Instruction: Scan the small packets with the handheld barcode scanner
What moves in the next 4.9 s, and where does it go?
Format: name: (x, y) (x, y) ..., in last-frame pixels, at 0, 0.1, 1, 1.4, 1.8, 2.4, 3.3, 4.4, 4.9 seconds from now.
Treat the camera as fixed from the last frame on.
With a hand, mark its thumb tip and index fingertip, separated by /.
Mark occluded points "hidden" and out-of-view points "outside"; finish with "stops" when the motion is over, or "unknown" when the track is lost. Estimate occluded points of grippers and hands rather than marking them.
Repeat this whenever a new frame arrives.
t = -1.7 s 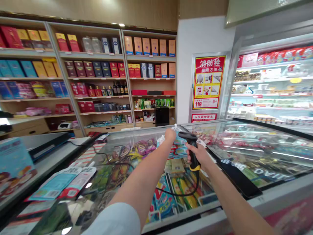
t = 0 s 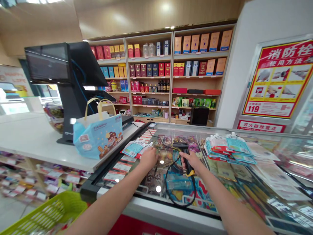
black and yellow barcode scanner: (184, 153) (184, 153) (181, 152) (183, 151) (181, 153) (181, 153) (248, 144) (192, 145) (183, 148)
red and white spout pouch: (144, 151) (149, 149) (157, 155) (165, 139) (162, 138) (162, 138) (222, 129) (224, 140) (224, 140)
left hand: (158, 154)/(157, 151) (153, 156)/(152, 152) (157, 155)/(152, 152) (159, 136)/(159, 137) (156, 137)/(158, 138) (156, 138)/(157, 139) (216, 131)/(214, 128) (153, 141)/(149, 137) (141, 146)/(138, 144)
right hand: (179, 153)/(183, 158) (178, 153)/(183, 158) (176, 156)/(180, 160) (178, 153)/(181, 157) (176, 156)/(180, 160) (176, 156)/(181, 162) (239, 144)/(242, 149) (186, 145)/(189, 149) (177, 149)/(180, 156)

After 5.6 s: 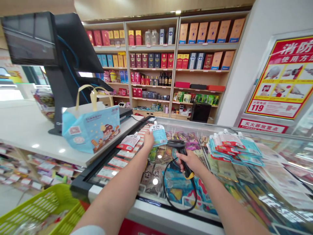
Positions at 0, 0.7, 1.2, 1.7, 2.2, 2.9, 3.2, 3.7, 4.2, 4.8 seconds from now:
black and yellow barcode scanner: (179, 149) (179, 150) (232, 140) (271, 150) (255, 148) (185, 143) (186, 149) stops
blue spout pouch: (158, 135) (159, 136) (213, 131) (254, 136) (245, 140) stops
red and white spout pouch: (129, 142) (129, 142) (129, 142) (129, 142) (129, 142) (132, 140) (139, 146) (147, 141) (164, 132) (165, 133)
left hand: (151, 132)/(153, 133) (153, 133)/(155, 133) (197, 126)/(196, 127) (223, 131)/(221, 128) (205, 130)/(203, 127) (133, 142)/(131, 142) (138, 149)/(134, 144) (146, 137)/(144, 137) (159, 132)/(160, 132) (160, 132)/(160, 131)
right hand: (174, 154)/(179, 158) (174, 154)/(178, 159) (224, 140)/(223, 141) (263, 146)/(259, 148) (246, 147)/(244, 150) (179, 145)/(183, 152) (180, 151)/(184, 158) (179, 153)/(184, 160) (180, 154)/(185, 159) (179, 154)/(184, 161)

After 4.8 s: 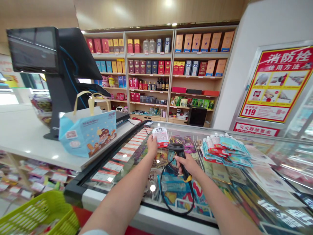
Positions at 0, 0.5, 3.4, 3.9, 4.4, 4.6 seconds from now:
black and yellow barcode scanner: (179, 151) (181, 151) (226, 156) (227, 155) (212, 147) (208, 148)
red and white spout pouch: (161, 136) (163, 137) (230, 136) stops
bunch of flat white sachets: (258, 155) (258, 155) (264, 162) (279, 176) (230, 166) (230, 173)
left hand: (156, 136)/(156, 135) (157, 136)/(157, 136) (240, 181)/(233, 175) (240, 179)/(234, 173) (226, 166)/(221, 163) (220, 163)/(216, 160)
right hand: (174, 157)/(178, 164) (176, 152)/(180, 158) (252, 153)/(251, 153) (286, 190)/(296, 208) (234, 172)/(240, 176) (231, 183)/(236, 169)

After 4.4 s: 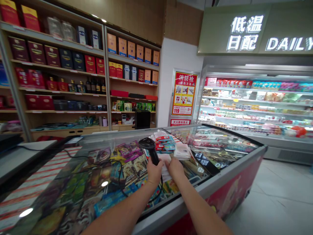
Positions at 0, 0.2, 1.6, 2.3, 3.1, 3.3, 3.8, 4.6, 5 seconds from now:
black and yellow barcode scanner: (151, 149) (148, 151) (166, 149) (176, 133) (167, 144) (167, 146) (164, 150) (161, 151) (120, 160)
flat white sachet: hidden hidden hidden (161, 155) (146, 136) (146, 137) (144, 139) (139, 141) (76, 168)
left hand: (161, 161)/(158, 160) (158, 160)/(155, 159) (170, 168)/(167, 160) (161, 162)/(156, 160) (141, 137)/(139, 139) (141, 138)/(140, 140) (138, 141)/(137, 143) (131, 145)/(131, 146) (64, 170)/(65, 171)
right hand: (168, 162)/(172, 163) (167, 172)/(169, 159) (170, 163)/(167, 156) (171, 134)/(172, 133) (164, 147)/(165, 150) (163, 148)/(165, 152) (159, 153)/(163, 155) (156, 154)/(159, 157) (111, 166)/(118, 166)

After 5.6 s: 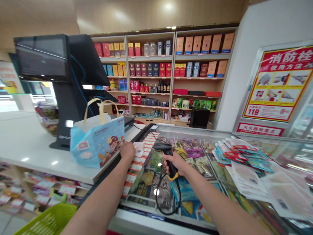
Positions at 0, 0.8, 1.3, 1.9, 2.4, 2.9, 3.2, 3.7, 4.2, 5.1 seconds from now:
black and yellow barcode scanner: (166, 153) (246, 153) (261, 151) (229, 155) (228, 157) (220, 158) (193, 155) (159, 154) (178, 150) (262, 162)
flat white sachet: (246, 176) (246, 176) (246, 167) (202, 138) (204, 139) (179, 140) (164, 141) (137, 148) (143, 145) (145, 145)
flat white sachet: hidden hidden hidden hidden hidden hidden (243, 179) (243, 179) (243, 179) (213, 150)
left hand: (131, 147)/(131, 147) (220, 164)/(213, 165) (228, 163)/(221, 161) (191, 142)/(190, 143) (192, 142)/(191, 143) unknown
right hand: (160, 155)/(163, 156) (239, 153)/(237, 155) (254, 148)/(251, 150) (221, 157)/(226, 161) (220, 158)/(225, 163) (212, 158)/(218, 163) (186, 156)/(191, 159) (154, 156)/(158, 158) (171, 152)/(175, 154) (252, 161)/(255, 164)

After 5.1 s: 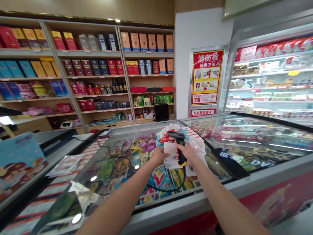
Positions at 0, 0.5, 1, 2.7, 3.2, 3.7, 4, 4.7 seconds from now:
black and yellow barcode scanner: (179, 142) (161, 138) (160, 144) (103, 160) (112, 155) (166, 148) (179, 145) (153, 144)
flat white sachet: (152, 143) (143, 136) (144, 136) (69, 167) (64, 166) stops
flat white sachet: hidden hidden hidden (172, 161) (172, 161) (171, 156) (171, 152) hidden
right hand: (172, 144)/(176, 145) (155, 141)/(159, 142) (154, 149)/(159, 151) (94, 167)/(102, 165) (102, 161)/(110, 160) (158, 153)/(163, 154) (171, 150)/(175, 149) (147, 147)/(152, 148)

